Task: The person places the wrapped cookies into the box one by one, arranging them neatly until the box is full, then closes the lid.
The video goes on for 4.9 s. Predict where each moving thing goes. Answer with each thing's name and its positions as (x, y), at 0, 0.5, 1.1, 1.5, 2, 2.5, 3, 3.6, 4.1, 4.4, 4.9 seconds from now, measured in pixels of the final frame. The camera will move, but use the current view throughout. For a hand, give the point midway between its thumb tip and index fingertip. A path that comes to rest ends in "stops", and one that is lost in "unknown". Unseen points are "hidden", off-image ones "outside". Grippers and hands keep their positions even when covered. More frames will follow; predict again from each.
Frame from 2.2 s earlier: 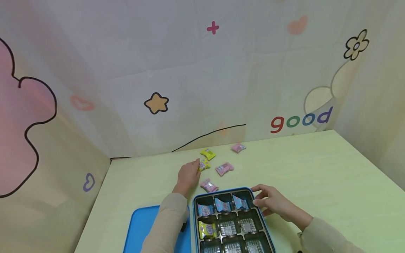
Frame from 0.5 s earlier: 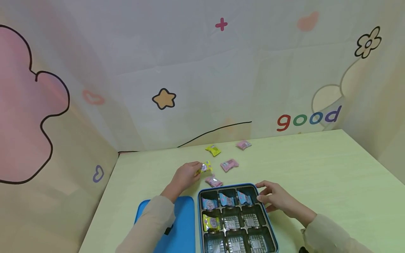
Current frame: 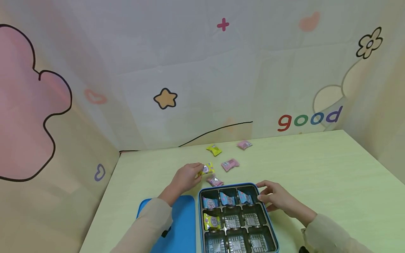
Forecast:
yellow wrapped cookie: (206, 169) (207, 172) (211, 177) (213, 181) (217, 188) (221, 194) (225, 202) (231, 211) (231, 215) (231, 217) (231, 220)
left hand: (206, 169) (206, 171) (209, 175) (211, 179) (215, 186) (218, 192) (222, 199) (227, 208) (228, 211) (230, 213) (231, 214)

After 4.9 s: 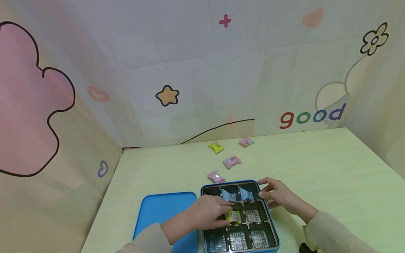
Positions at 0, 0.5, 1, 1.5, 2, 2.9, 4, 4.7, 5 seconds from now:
left hand: (232, 210) (232, 209) (229, 199) (225, 189) (224, 180) (220, 168) (216, 158) (218, 156) (219, 155)

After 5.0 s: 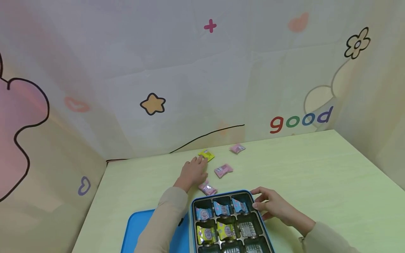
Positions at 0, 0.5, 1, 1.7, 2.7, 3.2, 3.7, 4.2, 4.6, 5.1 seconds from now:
yellow wrapped cookie: (206, 155) (206, 155) (207, 155) (208, 156) (201, 174) (198, 184) stops
left hand: (210, 162) (212, 160) (212, 160) (212, 159) (206, 168) (204, 165) (199, 173) (199, 181) stops

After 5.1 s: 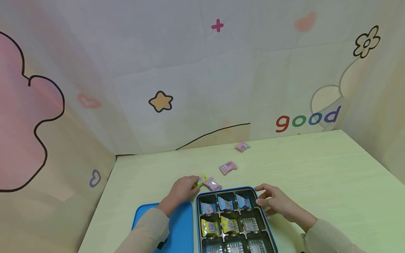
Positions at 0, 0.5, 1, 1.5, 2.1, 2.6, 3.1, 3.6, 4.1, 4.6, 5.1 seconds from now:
yellow wrapped cookie: (200, 181) (198, 181) (197, 181) (201, 184) (209, 191) (215, 197) (220, 203) (228, 208) (234, 214) (240, 218) (248, 220)
left hand: (202, 179) (199, 179) (197, 180) (201, 183) (208, 189) (214, 196) (219, 201) (226, 206) (231, 212) (237, 216) (245, 217)

